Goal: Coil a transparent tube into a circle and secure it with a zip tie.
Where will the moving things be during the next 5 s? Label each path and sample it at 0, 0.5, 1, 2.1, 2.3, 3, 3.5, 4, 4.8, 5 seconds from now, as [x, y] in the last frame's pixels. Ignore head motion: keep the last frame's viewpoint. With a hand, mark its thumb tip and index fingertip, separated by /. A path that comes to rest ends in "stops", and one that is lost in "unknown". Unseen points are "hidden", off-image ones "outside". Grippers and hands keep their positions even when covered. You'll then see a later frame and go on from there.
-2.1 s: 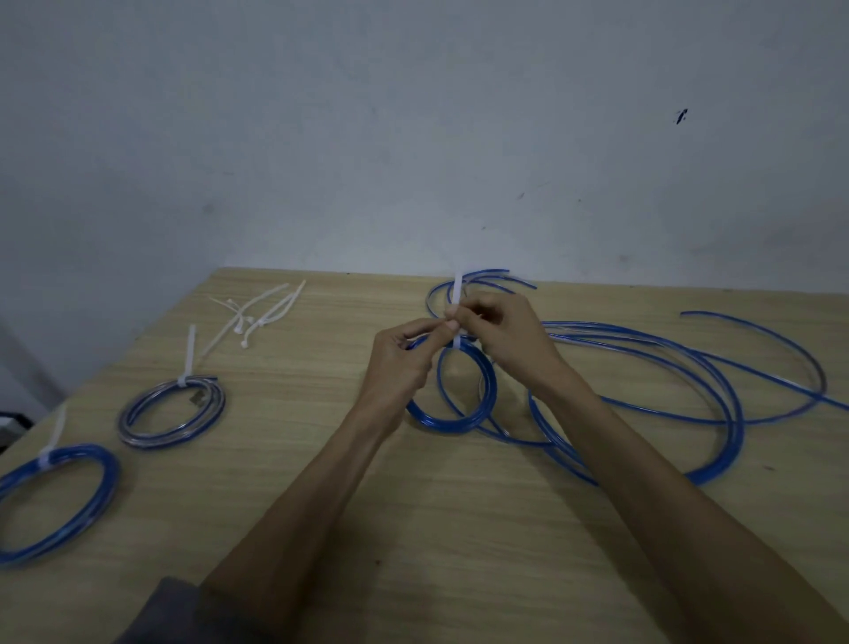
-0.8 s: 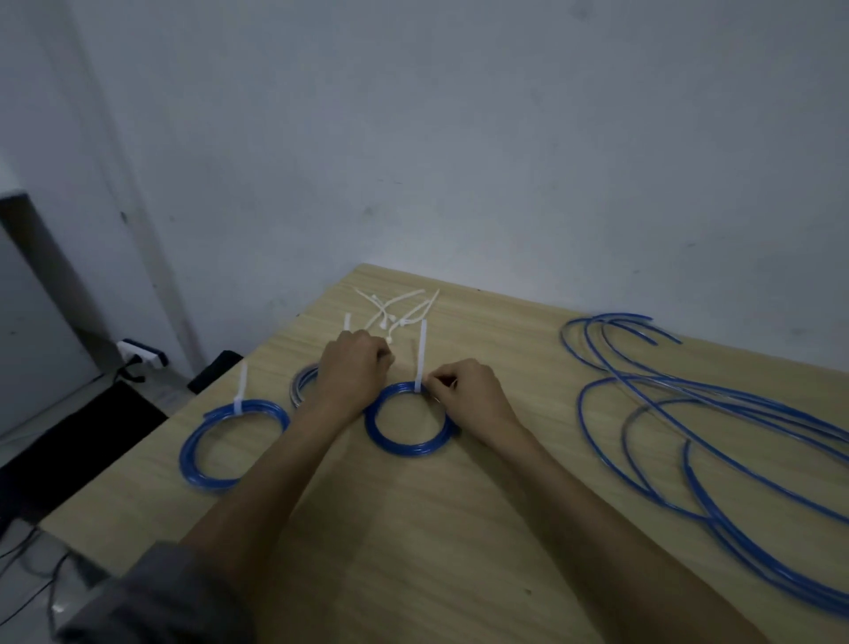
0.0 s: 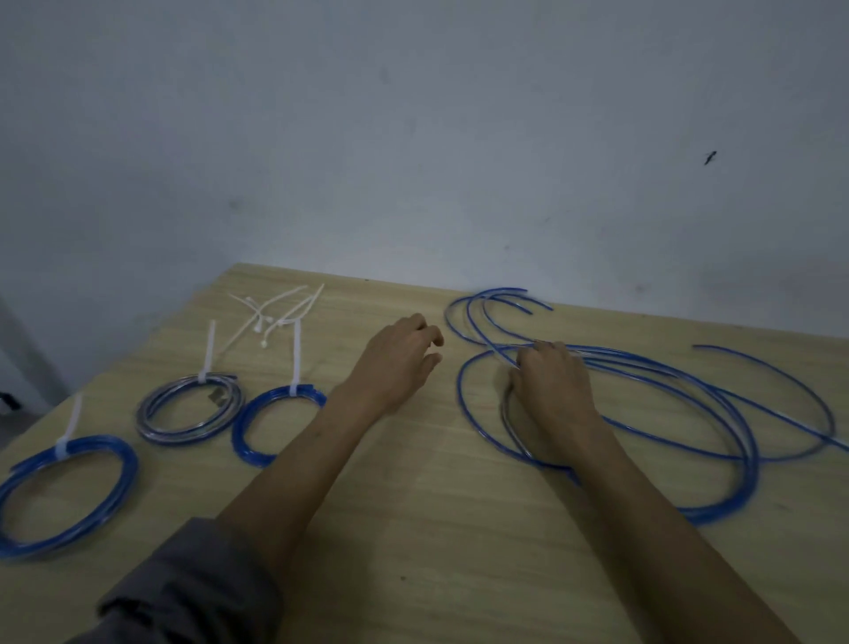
transparent bluish tube: [617, 405] [569, 340] [473, 294] [502, 308] [475, 295] [466, 280] [466, 283] [511, 360] [448, 277] [436, 269]
left hand: [440, 348]/[438, 337] [444, 310]/[428, 279] [416, 288]/[428, 301] [475, 306]/[494, 318] [446, 283]/[482, 295] [443, 254]/[464, 289] [432, 249]/[414, 275] [536, 382]/[492, 421] [475, 265]/[483, 309] [435, 231]/[475, 265]
right hand: [526, 368]/[526, 368] [499, 293]/[499, 305] [479, 328]/[496, 325] [507, 292]/[482, 314] [478, 302]/[459, 328] [466, 300]/[447, 320] [471, 343]/[483, 374] [526, 326]/[528, 338] [514, 284]/[503, 260] [488, 290]/[472, 271]

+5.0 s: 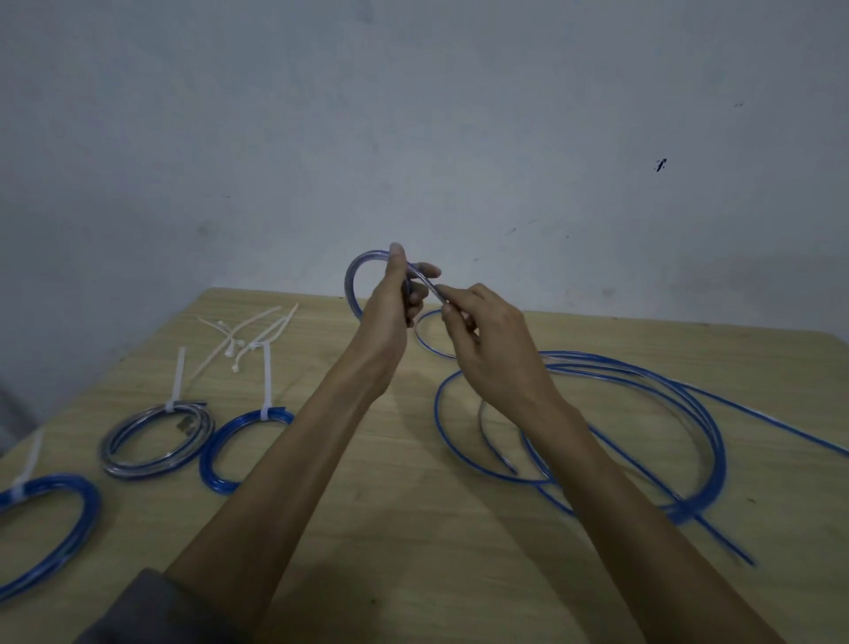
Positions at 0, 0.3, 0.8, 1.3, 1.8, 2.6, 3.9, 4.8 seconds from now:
transparent bluish tube: [383, 287] [389, 283] [423, 314] [448, 362] [427, 358] [377, 298] [417, 312] [417, 359]
left hand: [395, 249]/[436, 280] [359, 241]/[371, 266] [422, 269]/[383, 298] [469, 361]/[416, 372] [468, 388]/[446, 408] [413, 265]/[426, 295] [393, 282]/[385, 295] [412, 295]/[412, 337]
right hand: [449, 303]/[434, 286] [419, 319]/[411, 320] [454, 329]/[466, 330] [471, 339]/[486, 338] [510, 319]/[501, 314] [466, 301]/[455, 283] [413, 337]/[435, 348] [445, 308]/[424, 337]

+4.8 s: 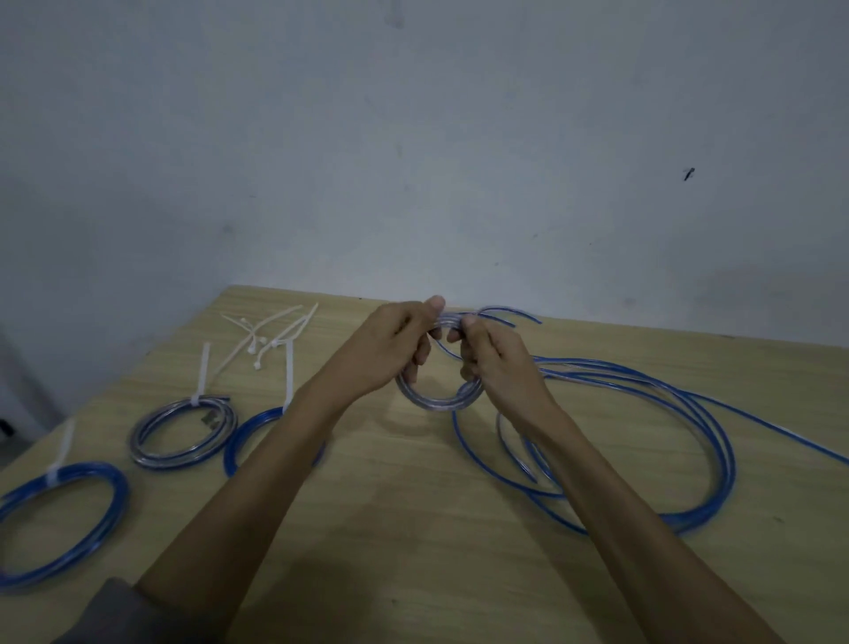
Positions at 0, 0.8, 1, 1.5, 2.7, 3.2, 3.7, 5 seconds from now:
transparent bluish tube: [440, 363] [269, 308] [245, 312] [223, 304] [395, 320] [417, 342] [425, 359] [447, 371]
white zip tie: [297, 327] [294, 321] [293, 320] [292, 318] [427, 291] [434, 302] [452, 298] [454, 333]
left hand: [437, 299]/[436, 340] [268, 255]/[279, 290] [247, 260]/[254, 296] [212, 256]/[226, 291] [363, 283]/[384, 307] [400, 303]/[415, 309] [430, 312]/[439, 313] [442, 315]/[455, 314]
right hand: [469, 313]/[448, 341] [305, 272]/[285, 278] [275, 276]/[258, 276] [296, 338]/[289, 337] [427, 296]/[408, 319] [439, 305]/[415, 321] [460, 289]/[444, 295] [459, 308]/[453, 312]

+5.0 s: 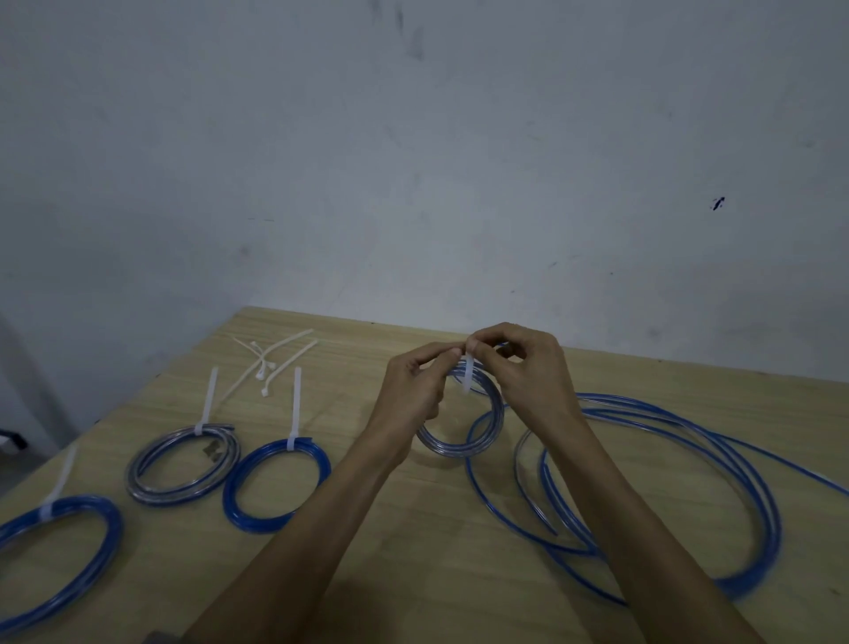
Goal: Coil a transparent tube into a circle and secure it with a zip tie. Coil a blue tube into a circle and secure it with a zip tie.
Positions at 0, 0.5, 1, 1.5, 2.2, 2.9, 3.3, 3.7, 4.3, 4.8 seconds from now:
transparent bluish tube: [460, 409] [453, 414] [463, 418] [443, 415] [226, 509] [163, 583] stops
white zip tie: [468, 368] [465, 370] [477, 339] [457, 331] [260, 397] [230, 447] [213, 476] stops
long blue tube: [614, 485] [614, 485] [614, 485] [614, 485] [614, 485] [614, 485] [614, 485] [561, 442] [580, 433] [569, 408]
left hand: [455, 348]/[470, 347] [466, 357]/[469, 360] [470, 358]/[474, 367] [441, 359]/[451, 368] [226, 427]/[224, 466] [202, 463]/[208, 478] [422, 473]/[429, 465] [518, 523]/[521, 516] [522, 464]/[513, 475] [510, 400]/[509, 407]
right hand: [474, 341]/[468, 345] [475, 339]/[470, 345] [475, 335]/[469, 353] [463, 341]/[453, 359] [275, 450]/[270, 454] [247, 496]/[255, 519] [492, 502]/[491, 493] [560, 546]/[552, 529] [611, 485]/[607, 474] [645, 443]/[635, 452]

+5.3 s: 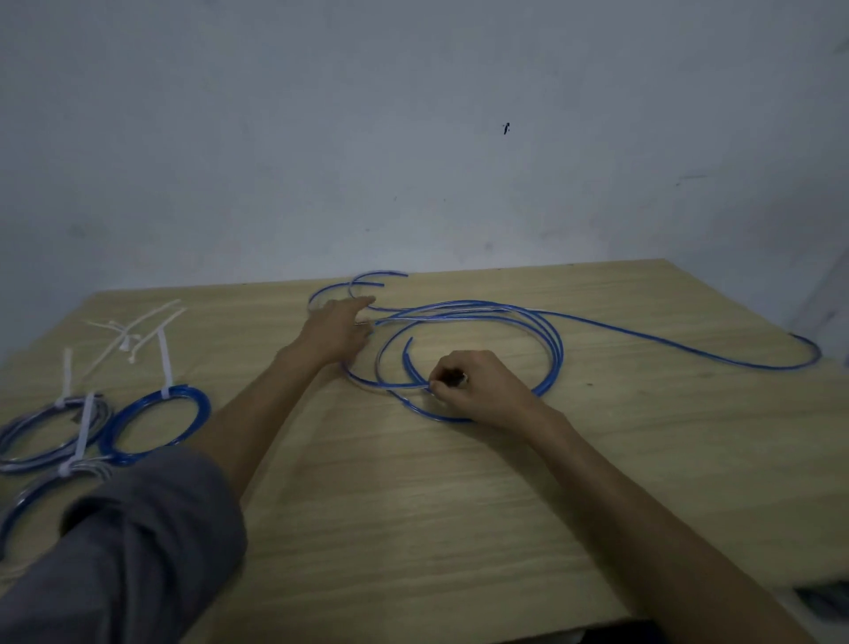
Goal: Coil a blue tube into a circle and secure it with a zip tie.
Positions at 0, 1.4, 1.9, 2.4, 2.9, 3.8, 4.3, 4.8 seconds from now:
long blue tube: [480, 352] [548, 241] [368, 256] [370, 274] [376, 300] [382, 292] [386, 311] [387, 302]
left hand: [368, 330]/[370, 303] [355, 296]/[337, 326] [306, 236]/[313, 264] [340, 289]/[347, 268] [378, 248]/[388, 279] [375, 266]/[379, 276] [386, 255]/[375, 293] [365, 249]/[378, 288]
right hand: [435, 382]/[431, 388] [516, 220]/[501, 218] [354, 321]/[365, 332] [412, 272]/[409, 290] [411, 284]/[398, 270] [401, 265]/[394, 256] [394, 273]/[388, 272] [402, 266]/[394, 270]

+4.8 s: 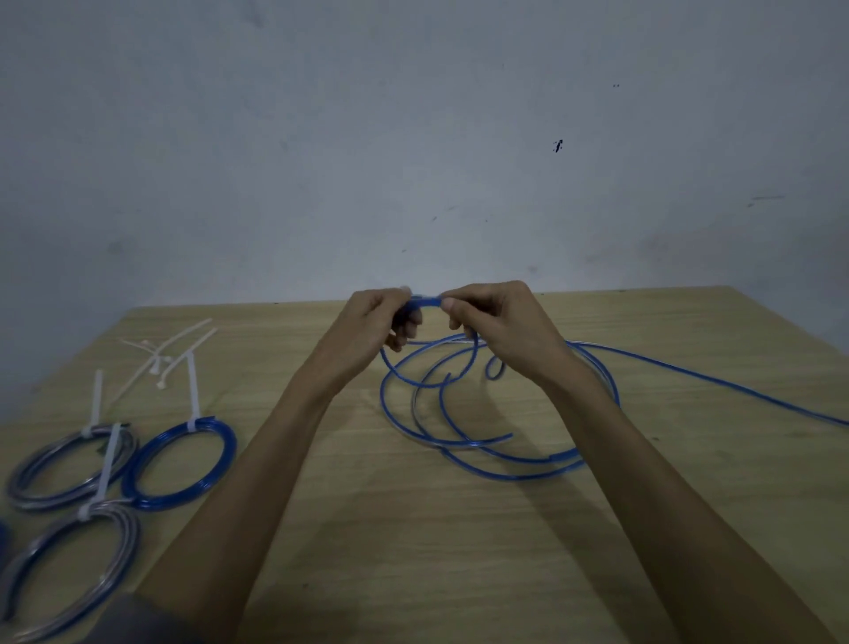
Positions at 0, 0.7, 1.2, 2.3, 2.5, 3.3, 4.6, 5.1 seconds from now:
long blue tube: [430, 343] [449, 349] [409, 285] [411, 279] [407, 279] [427, 333] [427, 295] [443, 328]
left hand: [407, 282]/[419, 325] [435, 290]/[439, 327] [365, 232]/[386, 265] [355, 238]/[364, 278] [346, 223]/[352, 265] [413, 262]/[400, 305] [381, 248]/[403, 269] [433, 276]/[407, 318]
right hand: [448, 302]/[437, 305] [441, 299]/[433, 300] [449, 256]/[424, 261] [454, 235]/[431, 265] [454, 248]/[430, 264] [433, 274]/[420, 286] [464, 254]/[450, 269] [449, 276]/[436, 282]

